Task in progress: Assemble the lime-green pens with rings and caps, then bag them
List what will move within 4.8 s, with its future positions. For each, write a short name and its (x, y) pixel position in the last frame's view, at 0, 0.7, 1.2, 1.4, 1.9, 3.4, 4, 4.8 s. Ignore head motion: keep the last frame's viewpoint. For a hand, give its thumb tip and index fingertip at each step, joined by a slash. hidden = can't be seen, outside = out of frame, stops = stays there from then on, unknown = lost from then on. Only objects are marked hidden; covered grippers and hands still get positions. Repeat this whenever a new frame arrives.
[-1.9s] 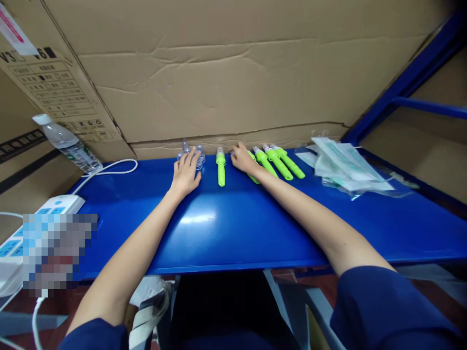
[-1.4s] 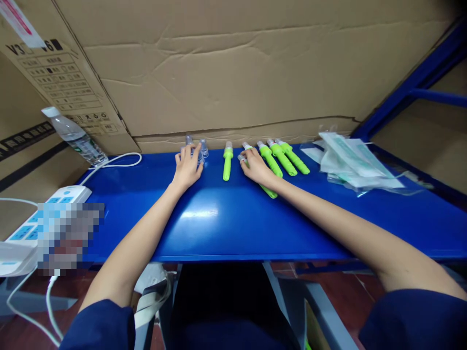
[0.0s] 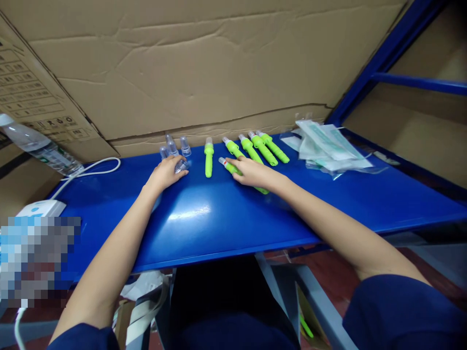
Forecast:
lime-green pen: (244, 176) (230, 165) (223, 166) (222, 169) (212, 155) (210, 150) (216, 158) (211, 168)
clear plastic pen cap: (182, 166) (200, 162) (203, 168) (203, 170) (187, 160) (186, 162) (189, 163) (183, 172)
left hand: (187, 172)/(186, 161) (204, 168)/(205, 155) (209, 173)/(212, 159) (213, 177)/(212, 157) (202, 165)/(198, 153) (198, 156)/(196, 169) (204, 169)/(199, 155) (204, 177)/(191, 181)
right hand: (233, 172)/(225, 158) (227, 165)/(210, 156) (221, 168)/(214, 160) (216, 174)/(211, 161) (225, 162)/(221, 150) (229, 154)/(224, 139) (230, 156)/(229, 157) (219, 174)/(223, 161)

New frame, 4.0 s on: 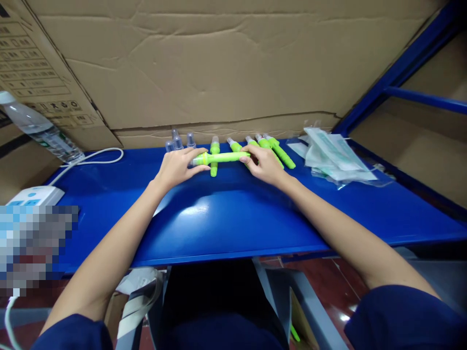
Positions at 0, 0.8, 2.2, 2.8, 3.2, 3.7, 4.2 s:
lime-green pen: (224, 157) (218, 168) (228, 148) (238, 157) (225, 159) (230, 157) (230, 157)
clear plastic pen cap: (197, 160) (190, 171) (196, 143) (226, 149) (216, 144) (221, 142) (221, 142)
left hand: (210, 167)/(205, 153) (211, 175)/(197, 178) (193, 159)/(191, 132) (178, 159)/(170, 138) (177, 159)/(173, 140) (177, 160)/(173, 141) (183, 163)/(180, 147)
right hand: (238, 157)/(236, 157) (226, 174)/(230, 160) (237, 153)/(241, 145) (234, 158)/(235, 151) (224, 175)/(223, 160) (231, 165)/(230, 154) (240, 165)/(241, 154)

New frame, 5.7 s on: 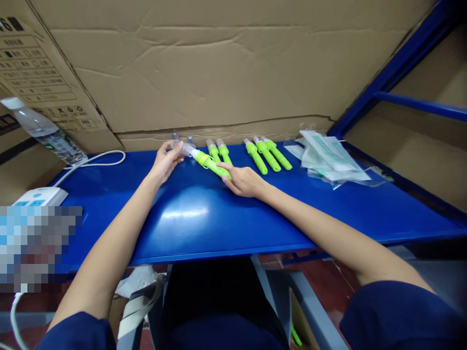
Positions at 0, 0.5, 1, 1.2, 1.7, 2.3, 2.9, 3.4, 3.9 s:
lime-green pen: (209, 164) (220, 158) (221, 159) (219, 161) (219, 163) (219, 165) (220, 166) (219, 169) (218, 163)
clear plastic pen cap: (183, 148) (192, 162) (199, 165) (197, 165) (197, 168) (198, 170) (198, 169) (198, 171) (192, 167)
left hand: (185, 141)/(177, 143) (203, 164)/(198, 154) (206, 170)/(204, 161) (204, 170)/(201, 160) (204, 173)/(204, 161) (205, 174)/(204, 162) (206, 174)/(203, 160) (210, 175)/(206, 164) (205, 170)/(195, 170)
right hand: (223, 177)/(217, 165) (234, 162)/(232, 151) (234, 162)/(231, 155) (232, 164)/(230, 157) (232, 166)/(229, 161) (233, 167)/(229, 163) (230, 170)/(228, 164) (230, 165)/(233, 174) (231, 167)/(229, 159)

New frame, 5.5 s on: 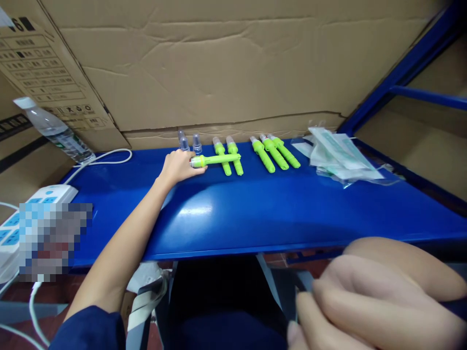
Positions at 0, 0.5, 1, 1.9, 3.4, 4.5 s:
lime-green pen: (217, 159) (219, 161) (219, 159) (229, 164) (247, 156) (245, 159)
lime-green pen: (263, 156) (263, 156) (263, 156) (263, 156) (263, 156) (257, 146)
clear plastic pen cap: (195, 162) (195, 165) (196, 163) (201, 166) (238, 141) (238, 142)
clear plastic pen cap: (185, 145) (185, 145) (185, 145) (185, 145) (186, 146) (193, 157)
left hand: (205, 168)/(193, 166) (205, 169)/(193, 167) (206, 168)/(194, 165) (214, 169)/(199, 166) (189, 153)/(190, 146) (198, 163)/(195, 152)

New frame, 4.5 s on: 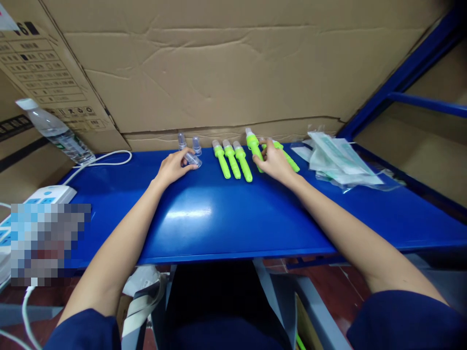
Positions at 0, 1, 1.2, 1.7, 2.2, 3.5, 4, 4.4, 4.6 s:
lime-green pen: (255, 150) (227, 161) (228, 157) (231, 157) (227, 159) (234, 159) (229, 167) stops
clear plastic pen cap: (193, 159) (202, 151) (202, 152) (203, 161) (196, 161) (203, 162) stops
left hand: (197, 165)/(194, 154) (212, 163)/(206, 146) (211, 161)/(206, 149) (214, 164)/(209, 159) (211, 167)/(207, 158) (218, 167)/(209, 164) (215, 172)/(203, 171) (218, 173)/(207, 161) (220, 172)/(209, 162)
right hand: (254, 157)/(256, 145) (236, 169)/(234, 160) (238, 166)/(235, 156) (243, 160)/(242, 145) (243, 162)/(242, 158) (247, 150)/(248, 150) (235, 174)/(242, 172) (239, 165)/(245, 181) (240, 162)/(244, 177)

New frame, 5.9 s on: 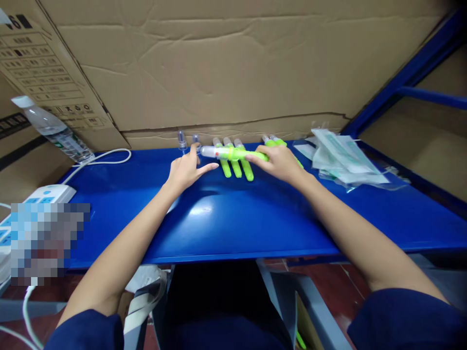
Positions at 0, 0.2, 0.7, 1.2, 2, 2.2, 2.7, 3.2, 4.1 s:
lime-green pen: (238, 154) (264, 144) (263, 151) (253, 160) stops
lime-green pen: (271, 145) (271, 145) (271, 145) (271, 145) (284, 150) (284, 150) (271, 160) (264, 162) (250, 153)
clear plastic pen cap: (209, 152) (241, 143) (244, 145) (247, 141) stops
clear plastic pen cap: (196, 144) (196, 144) (196, 144) (196, 144) (198, 142) (195, 147) (193, 163) (196, 170) (201, 155)
left hand: (215, 164)/(199, 147) (201, 159)/(194, 152) (195, 163)/(193, 164) (186, 159)/(185, 158) (200, 146)/(197, 133) (197, 151)/(193, 139) (197, 166)/(188, 154) (200, 176)/(192, 169) (200, 159)/(199, 151)
right hand: (246, 155)/(256, 160) (268, 143)/(283, 149) (264, 154)/(271, 155) (266, 156)/(270, 157) (267, 171)/(276, 174) (264, 165)/(273, 171) (261, 161)/(274, 163) (264, 164)/(274, 164) (252, 163)/(247, 154)

